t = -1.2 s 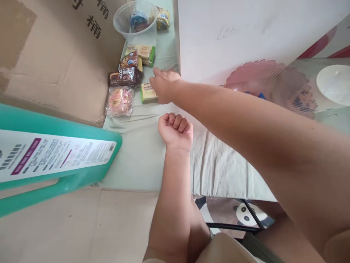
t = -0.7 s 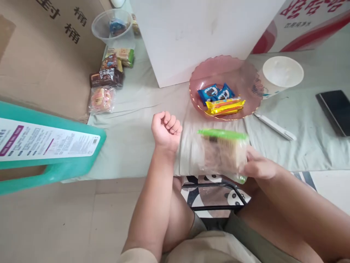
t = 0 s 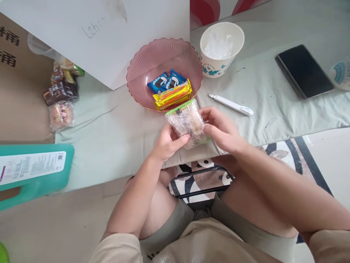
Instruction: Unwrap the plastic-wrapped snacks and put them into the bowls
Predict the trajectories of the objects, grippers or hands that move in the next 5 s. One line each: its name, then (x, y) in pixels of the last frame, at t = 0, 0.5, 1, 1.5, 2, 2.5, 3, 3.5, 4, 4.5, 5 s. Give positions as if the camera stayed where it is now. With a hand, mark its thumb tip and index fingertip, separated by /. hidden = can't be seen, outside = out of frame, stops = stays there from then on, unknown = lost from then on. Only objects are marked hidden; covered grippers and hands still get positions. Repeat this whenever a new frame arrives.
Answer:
green-edged cracker packet: (187, 124) (176, 120) (177, 112) (176, 110) (140, 113) (131, 127) (165, 143) (174, 143) (180, 133) stops
clear plastic wrap: (187, 126) (176, 122) (178, 114) (178, 113) (141, 114) (132, 128) (165, 143) (168, 142) (179, 133) (180, 136) (178, 143)
white utility knife: (232, 104) (222, 101) (190, 125) (191, 127) (190, 142) (205, 125) (224, 110) (223, 118) stops
left hand: (191, 136)/(185, 120) (182, 139)/(175, 117) (190, 138)/(177, 119) (184, 134)/(176, 128) (150, 131)/(135, 126) (141, 133)/(98, 122) (163, 146)/(158, 127) (151, 137)/(152, 137) (143, 142)/(140, 131) (155, 137)/(159, 141) (156, 159)/(156, 165)
right hand: (202, 126)/(196, 117) (217, 104)/(217, 105) (189, 129)/(189, 132) (186, 130)/(192, 143) (186, 143)/(193, 152) (205, 125)/(199, 120) (223, 107)/(218, 100) (193, 146)/(180, 143) (221, 119)/(214, 124) (201, 129)/(198, 130) (203, 144)/(206, 147)

